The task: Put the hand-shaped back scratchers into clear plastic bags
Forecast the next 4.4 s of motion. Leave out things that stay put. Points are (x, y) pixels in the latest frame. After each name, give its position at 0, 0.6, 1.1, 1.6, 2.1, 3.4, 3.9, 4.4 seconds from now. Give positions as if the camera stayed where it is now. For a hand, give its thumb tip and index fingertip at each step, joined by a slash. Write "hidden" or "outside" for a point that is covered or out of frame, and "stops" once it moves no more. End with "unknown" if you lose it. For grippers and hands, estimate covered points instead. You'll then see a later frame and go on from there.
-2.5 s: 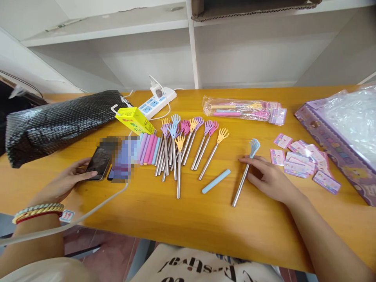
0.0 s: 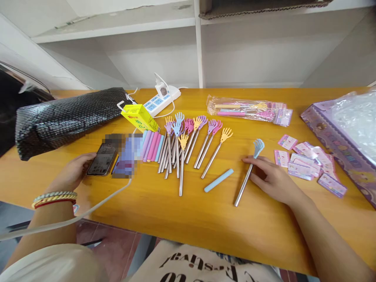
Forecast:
left hand: (99, 157)/(104, 156) (97, 162)/(98, 155) (97, 165)/(99, 155) (95, 166)/(99, 156) (95, 165)/(98, 156) (98, 172)/(94, 160) (99, 162)/(97, 157) (91, 163)/(95, 159)

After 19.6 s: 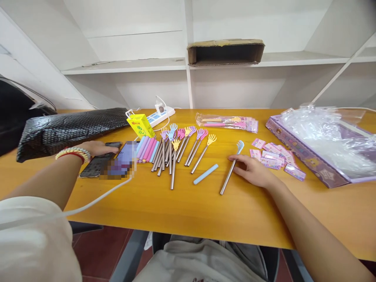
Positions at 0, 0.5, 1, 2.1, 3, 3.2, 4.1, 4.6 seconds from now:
blue hand-shaped back scratcher with metal shaft: (231, 168) (232, 167) (231, 154) (235, 149) stops
light blue handle sleeve: (206, 174) (206, 174) (206, 174) (215, 161) (214, 166) stops
right hand: (236, 168)/(229, 159) (236, 167)/(229, 159) (235, 155)/(229, 150) (236, 142)/(236, 141) (242, 139)/(241, 136) (240, 140)/(240, 138) (237, 142)/(237, 138) (236, 142)/(238, 143)

